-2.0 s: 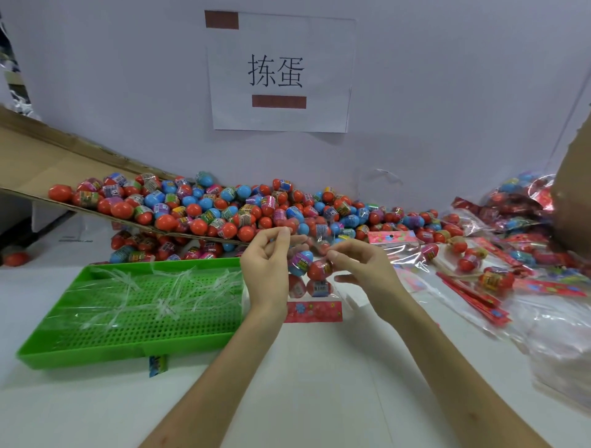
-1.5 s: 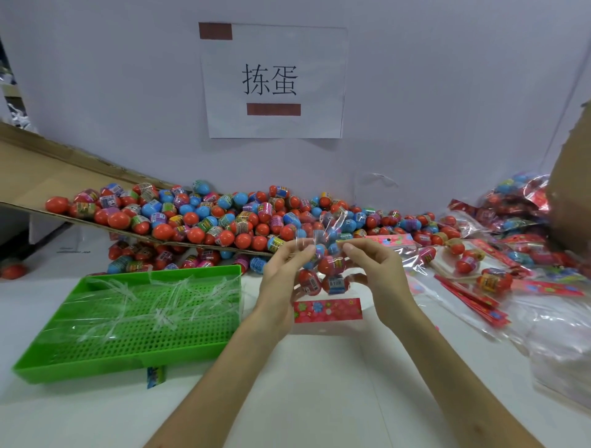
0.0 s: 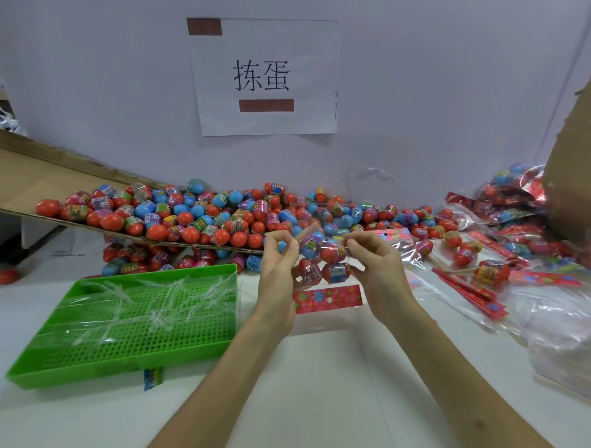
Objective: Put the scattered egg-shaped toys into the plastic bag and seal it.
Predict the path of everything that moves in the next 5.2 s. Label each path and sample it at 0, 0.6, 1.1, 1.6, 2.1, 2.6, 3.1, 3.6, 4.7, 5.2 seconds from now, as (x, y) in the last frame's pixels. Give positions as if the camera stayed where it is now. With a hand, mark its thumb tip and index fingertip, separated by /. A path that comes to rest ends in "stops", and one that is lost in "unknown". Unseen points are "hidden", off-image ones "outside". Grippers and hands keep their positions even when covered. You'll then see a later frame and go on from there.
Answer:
clear bag of toy eggs with red header: (324, 266) (327, 267) (331, 270) (332, 271) (332, 270) (333, 270) (334, 273) (337, 275) (352, 270) (359, 271)
left hand: (297, 240)/(297, 243) (301, 237)/(305, 237) (313, 238)/(311, 224) (313, 242)/(307, 245) (320, 247)/(320, 238) (317, 245)/(320, 239) (318, 247)/(318, 251) (313, 253)/(316, 257) (335, 259)/(324, 258) (335, 256)/(338, 262)
right hand: (348, 240)/(343, 238) (350, 241)/(342, 226) (354, 243)/(345, 226) (353, 239)/(345, 234) (354, 240)/(346, 235) (354, 243)/(348, 238) (353, 240)/(350, 236) (348, 249)/(355, 249) (371, 244)/(374, 247) (376, 242)/(381, 248)

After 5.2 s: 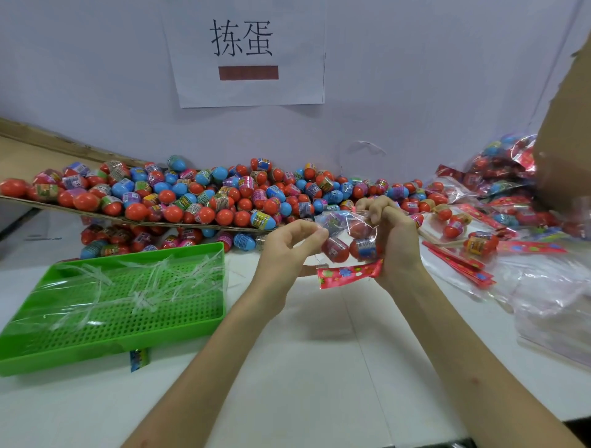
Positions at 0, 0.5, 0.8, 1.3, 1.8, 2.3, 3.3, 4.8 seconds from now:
clear bag of toy eggs with red header: (348, 245) (352, 248) (353, 248) (352, 246) (342, 234) (340, 229) (318, 239) (324, 248)
left hand: (324, 230)/(327, 236) (326, 234)/(331, 240) (326, 238)/(322, 244) (330, 241)/(316, 233) (316, 232)/(307, 229) (312, 229)/(302, 228) (318, 230)/(301, 216) (305, 227)/(310, 225)
right hand: (366, 215)/(371, 220) (367, 218)/(374, 220) (369, 218)/(376, 221) (370, 214)/(376, 223) (350, 215)/(354, 208) (354, 207)/(345, 182) (321, 221)/(323, 214) (320, 230)/(323, 227)

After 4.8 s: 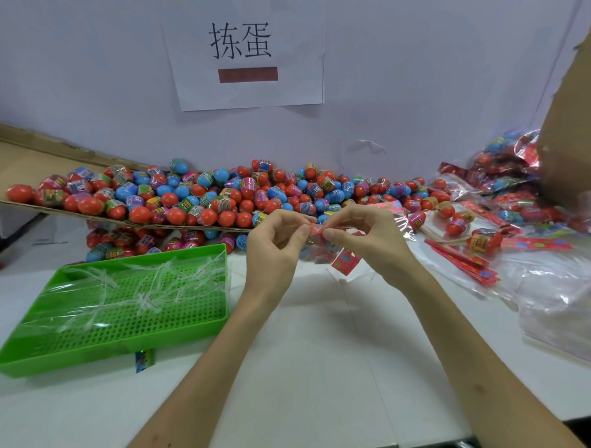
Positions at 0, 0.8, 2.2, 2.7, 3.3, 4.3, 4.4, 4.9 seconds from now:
clear bag of toy eggs with red header: (325, 248) (324, 254) (315, 251) (312, 257) (312, 257) (305, 264) (306, 263) (314, 266)
left hand: (305, 227)/(311, 225) (298, 229)/(293, 224) (302, 233)/(315, 218) (314, 238)/(317, 228) (312, 241)/(318, 232) (319, 235)/(317, 237) (316, 236)/(317, 237) (318, 230)/(322, 229)
right hand: (321, 230)/(324, 227) (322, 227)/(322, 232) (330, 220)/(326, 213) (330, 234)/(328, 230) (333, 235)/(334, 225) (330, 230)/(333, 212) (329, 230)/(330, 212) (323, 231)/(328, 232)

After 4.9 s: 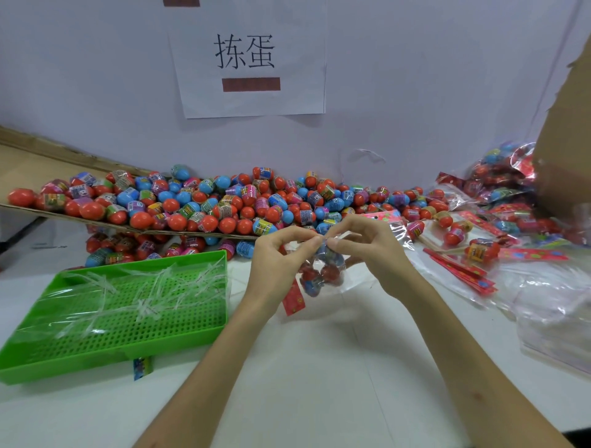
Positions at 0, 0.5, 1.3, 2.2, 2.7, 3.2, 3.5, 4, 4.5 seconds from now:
clear bag of toy eggs with red header: (316, 274) (399, 167) (527, 134) stops
clear plastic bag with red header: (392, 231) (392, 231) (368, 251) (307, 236) (324, 251) (325, 273) (325, 283) (315, 270) (306, 259)
thin clear adhesive backing strip: hidden hidden hidden hidden hidden (370, 203) (239, 193) (121, 298) hidden
left hand: (319, 239)/(323, 238) (283, 233)/(290, 236) (312, 255)/(320, 256) (296, 252)/(306, 232) (303, 262)/(325, 248) (297, 271)/(322, 259) (293, 282)/(304, 276) unknown
right hand: (324, 240)/(329, 240) (419, 195)/(414, 191) (369, 256)/(364, 251) (313, 245)/(322, 206) (336, 220)/(346, 206) (369, 219)/(367, 210) (255, 197)/(242, 198) (140, 303)/(128, 282) (191, 250)/(177, 213)

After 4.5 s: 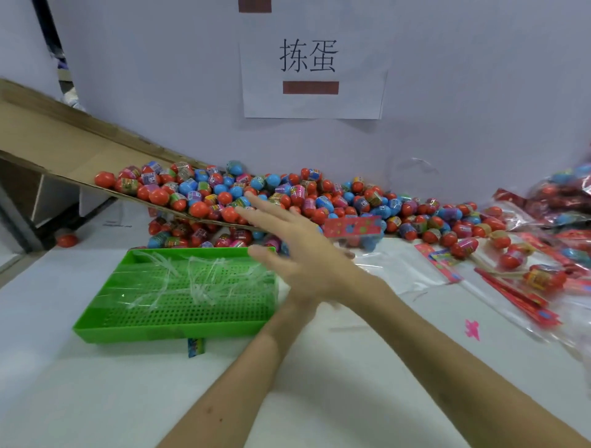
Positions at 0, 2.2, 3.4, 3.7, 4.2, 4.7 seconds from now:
clear plastic bag with red header: (354, 263) (319, 229) (296, 231) (302, 234) (308, 237) (303, 235)
red toy egg with blue label: hidden hidden (369, 224) (350, 237) (343, 246) (329, 239)
blue toy egg with dark blue label: hidden hidden (385, 240) (367, 251) (356, 261) (377, 249)
blue toy egg with green-yellow label: (371, 236) (371, 236) (334, 270) (351, 277) stops
left hand: (300, 279)/(314, 253) (326, 233)/(334, 214) (299, 227)/(307, 218) (309, 229)/(319, 221) (341, 246)/(344, 231) (328, 242)/(320, 226)
right hand: (248, 242)/(238, 206) (371, 232)/(384, 206) (356, 231)/(366, 207) (348, 247)/(352, 211) (344, 259)/(346, 215) (353, 237)/(355, 211)

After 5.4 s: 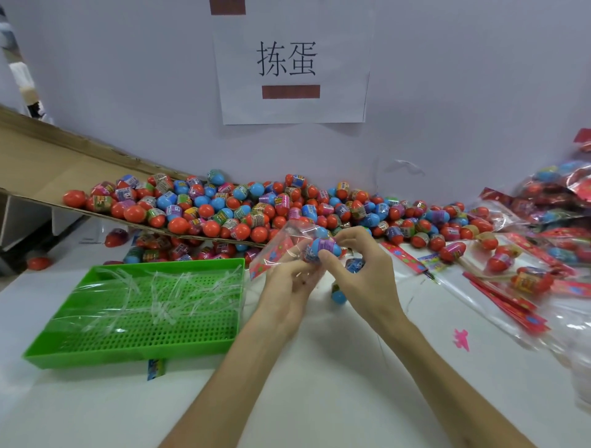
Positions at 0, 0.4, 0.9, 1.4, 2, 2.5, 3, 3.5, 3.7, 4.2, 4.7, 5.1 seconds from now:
clear plastic bag with red header: (286, 248) (284, 250) (288, 241) (281, 237) (276, 236) (286, 238) (276, 236) (273, 239) (269, 243) (268, 236) (281, 235) (280, 236)
red toy egg with blue label: (307, 252) (311, 252) (308, 243) (310, 255) (310, 241) (321, 231) (316, 240) (321, 238) (319, 238) (316, 239) (311, 240) (311, 239)
blue toy egg with purple label: (325, 248) (331, 247) (329, 247) (333, 240) (316, 258) (322, 250) (319, 262) (326, 257) (325, 259) (322, 256) (317, 262) (319, 256)
left hand: (313, 268)/(315, 244) (293, 242)/(305, 235) (287, 236)/(310, 230) (313, 248)/(308, 236) (295, 237)/(304, 235) (304, 247)/(312, 236) (282, 232)/(297, 230) (313, 251)/(315, 240) (311, 245)/(317, 242) (306, 246)/(309, 239) (311, 245)/(315, 240) (307, 245)/(316, 243)
right hand: (321, 251)/(331, 242) (323, 248)/(336, 238) (320, 250)/(335, 238) (328, 244)/(339, 233) (311, 263)/(320, 247) (318, 251)/(326, 245) (316, 260)/(322, 256) (321, 256)/(328, 251) (319, 260)/(327, 252) (317, 260)/(322, 249) (314, 263)/(317, 255) (316, 264)/(328, 252)

